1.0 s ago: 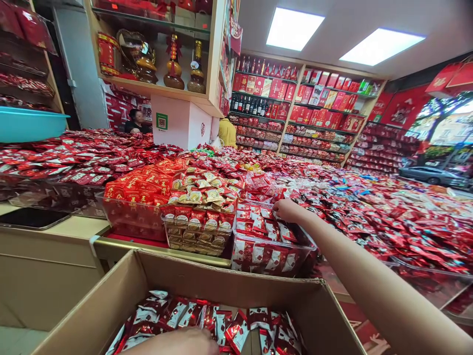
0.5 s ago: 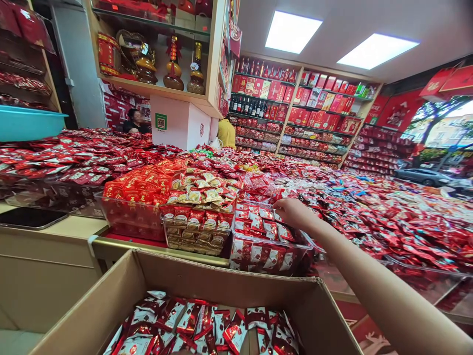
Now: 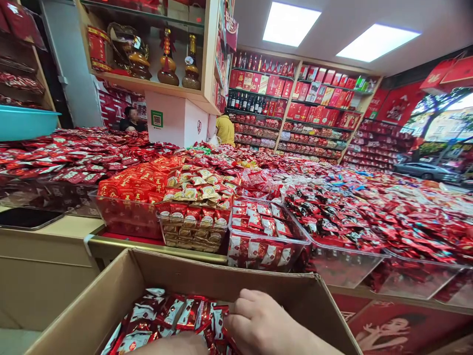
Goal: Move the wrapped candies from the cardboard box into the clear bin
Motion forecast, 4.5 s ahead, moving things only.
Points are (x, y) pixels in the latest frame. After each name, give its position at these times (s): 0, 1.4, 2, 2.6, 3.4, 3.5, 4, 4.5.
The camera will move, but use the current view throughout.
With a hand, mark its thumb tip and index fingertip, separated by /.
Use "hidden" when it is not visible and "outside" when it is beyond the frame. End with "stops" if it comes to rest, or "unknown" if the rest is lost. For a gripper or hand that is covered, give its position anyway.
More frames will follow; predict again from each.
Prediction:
red and white wrapped candy: hidden (205, 314) (235, 307) (237, 312) (265, 222) (264, 224) (259, 237) (259, 238)
right hand: (234, 337)/(229, 329) (238, 354)/(240, 334) (240, 316)/(229, 301) (237, 317)/(235, 310) (268, 219)/(267, 213) (267, 222)/(266, 216) (265, 234)/(269, 236) (266, 229)/(268, 235)

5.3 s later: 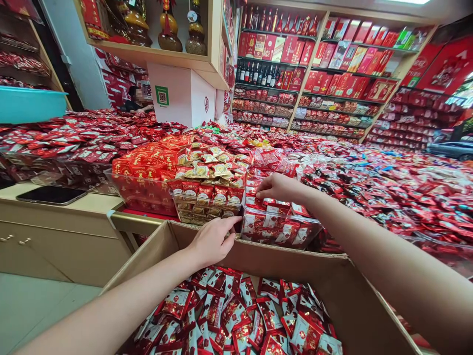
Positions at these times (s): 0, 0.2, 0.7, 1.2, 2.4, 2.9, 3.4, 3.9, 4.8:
red and white wrapped candy: (254, 196) (254, 195) (258, 190) (256, 204) (256, 213) stops
right hand: (258, 197)/(257, 197) (259, 190)/(260, 193) (265, 180)/(269, 185) (263, 197)/(264, 200) (270, 207)/(265, 206) (276, 205)/(279, 209) (275, 209)/(274, 212) (281, 201)/(279, 202) (254, 305)/(254, 284)

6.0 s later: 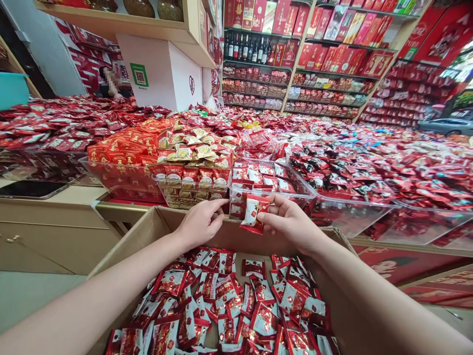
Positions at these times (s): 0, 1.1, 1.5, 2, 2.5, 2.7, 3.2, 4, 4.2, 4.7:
red and white wrapped candy: (254, 213) (287, 184) (285, 188) (284, 191) (280, 199) (280, 199) (280, 199) hidden hidden hidden
red and white wrapped candy: (253, 267) (253, 267) (253, 267) (253, 267) (253, 267) (250, 262) (242, 250) (248, 219) (289, 175) (301, 179)
left hand: (222, 215)/(229, 202) (222, 214)/(229, 202) (221, 214)/(229, 202) (222, 215)/(230, 202) (224, 216)/(230, 203) (223, 216)/(230, 204) (228, 216)/(227, 217) (240, 216)/(236, 221) (237, 211)/(239, 211) (277, 181)/(275, 180)
right hand: (259, 215)/(259, 209) (298, 179)/(294, 176) (291, 186)/(286, 185) (293, 186)/(285, 186) (261, 243)/(252, 243) (247, 277)/(242, 265) (238, 263)/(236, 251) (263, 213)/(260, 214) (301, 182)/(300, 179) (302, 171)/(293, 173)

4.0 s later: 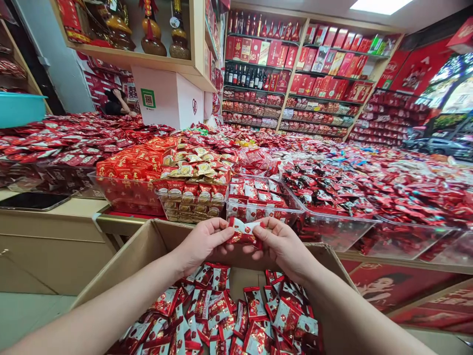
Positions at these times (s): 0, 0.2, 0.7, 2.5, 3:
red and white wrapped candy: (243, 232) (278, 193) (291, 195) hidden hidden
left hand: (237, 229)/(233, 234) (234, 224)/(236, 225) (270, 197)/(269, 196) (214, 299)/(221, 292) (244, 272)/(252, 263)
right hand: (257, 227)/(255, 227) (289, 199)/(289, 196) (292, 189)/(285, 190) (243, 313)/(238, 306) (244, 252)/(245, 253)

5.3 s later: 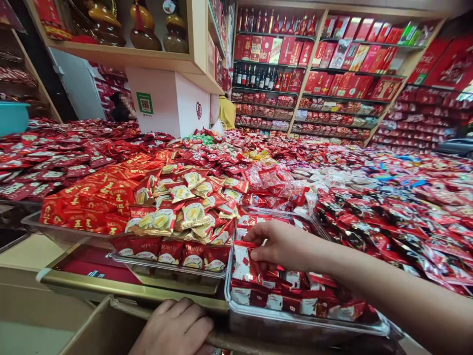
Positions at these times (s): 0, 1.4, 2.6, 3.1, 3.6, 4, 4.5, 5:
red and white wrapped candy: (245, 261) (257, 243) (247, 256) stops
left hand: (208, 340)/(206, 337) (205, 349)/(200, 348) (203, 344)/(197, 346) (201, 346)/(199, 346) outside/(211, 339) outside outside outside
right hand: (254, 257)/(248, 255) (265, 227)/(269, 227) (254, 259)/(254, 264) unknown

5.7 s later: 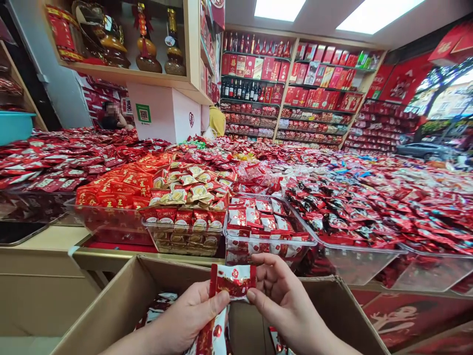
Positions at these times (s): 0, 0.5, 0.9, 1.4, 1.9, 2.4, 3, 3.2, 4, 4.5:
red and white wrapped candy: (233, 282) (238, 285) (272, 209) (253, 218) (253, 213) (251, 218) (251, 217) (250, 219) (251, 224) (251, 224)
red and white wrapped candy: (214, 333) (220, 352) (200, 310) (190, 293) (191, 294) (193, 294) (192, 294) (191, 294) (214, 312) (225, 309)
left hand: (235, 295)/(247, 293) (242, 303)/(253, 318) (221, 270)/(225, 274) (209, 256)/(211, 262) (209, 256)/(211, 263) (209, 257)/(211, 263) (208, 257)/(212, 263) (209, 257)/(211, 264) (221, 265)/(225, 266) (223, 290)/(232, 281)
right hand: (250, 290)/(252, 260) (253, 281)/(250, 284) (284, 207)/(277, 202) (257, 208)/(253, 210) (263, 202)/(261, 207) (274, 201)/(263, 200) (253, 208)/(250, 211) (250, 210)/(245, 211) (224, 307)/(224, 285) (246, 298)/(233, 291)

